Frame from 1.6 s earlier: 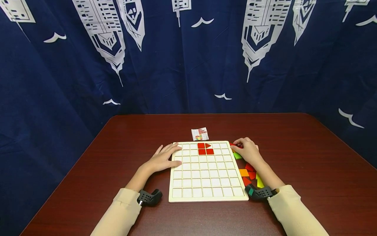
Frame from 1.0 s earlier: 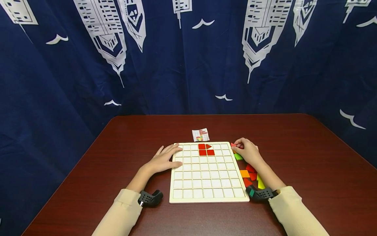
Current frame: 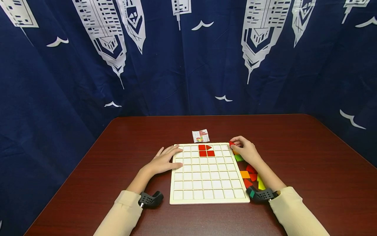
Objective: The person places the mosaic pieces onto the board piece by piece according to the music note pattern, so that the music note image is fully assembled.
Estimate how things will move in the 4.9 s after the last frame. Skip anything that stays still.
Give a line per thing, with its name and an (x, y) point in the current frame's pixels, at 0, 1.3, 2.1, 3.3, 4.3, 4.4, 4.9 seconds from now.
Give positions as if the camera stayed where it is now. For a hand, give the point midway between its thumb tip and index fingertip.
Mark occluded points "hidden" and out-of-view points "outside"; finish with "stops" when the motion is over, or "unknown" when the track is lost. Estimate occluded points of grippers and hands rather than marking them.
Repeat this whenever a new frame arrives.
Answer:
red triangle mosaic piece: (232, 144) (218, 152) stops
right hand: (235, 144) (222, 151) (221, 153) (243, 145) (258, 154) (260, 156) (262, 162)

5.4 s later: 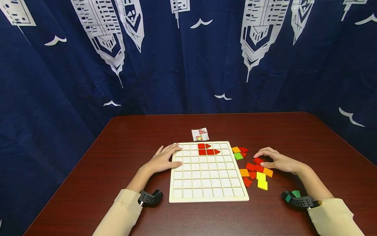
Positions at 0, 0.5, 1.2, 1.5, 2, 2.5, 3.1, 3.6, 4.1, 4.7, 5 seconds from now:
red square mosaic piece: (259, 161) (259, 159) (252, 153) (236, 152) (214, 151) (205, 157) stops
right hand: (261, 162) (262, 159) (254, 152) (239, 151) (217, 150) (208, 155) (206, 157) (206, 158) (206, 159) (207, 158) (208, 156)

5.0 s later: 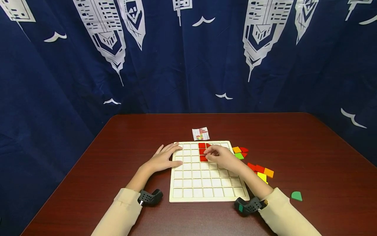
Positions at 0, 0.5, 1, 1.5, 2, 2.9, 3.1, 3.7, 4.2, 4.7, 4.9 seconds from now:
red square mosaic piece: (252, 167) (252, 167) (252, 167) (252, 167) (251, 164) (249, 163) (249, 163) (250, 161) (249, 160) (233, 156) (225, 156)
right hand: (209, 156) (222, 155) (245, 156) (253, 165) (253, 163) (252, 163) (252, 163) (253, 162) (252, 157) (236, 154) (228, 153)

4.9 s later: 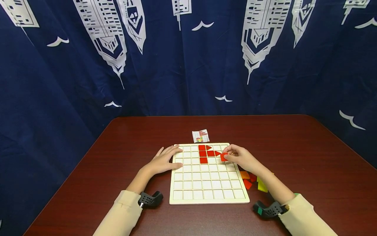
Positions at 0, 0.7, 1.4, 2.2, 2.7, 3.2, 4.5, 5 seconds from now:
red square mosaic piece: (224, 157) (213, 158) stops
right hand: (228, 155) (217, 156) (216, 158) (215, 159) (215, 159) (217, 160) (255, 159) (262, 167)

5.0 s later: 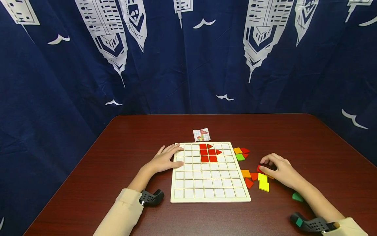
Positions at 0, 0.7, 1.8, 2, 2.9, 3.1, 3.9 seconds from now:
red square mosaic piece: (260, 168) (260, 167) (261, 163) (257, 161) (229, 159) (224, 158) (221, 159)
right hand: (264, 166) (265, 165) (264, 162) (261, 161) (232, 158) (227, 157) (223, 158)

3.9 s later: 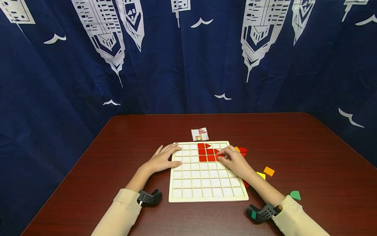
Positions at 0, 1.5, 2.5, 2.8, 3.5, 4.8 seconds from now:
right hand: (222, 157) (229, 156) (250, 155) (249, 155) (245, 157) (248, 156)

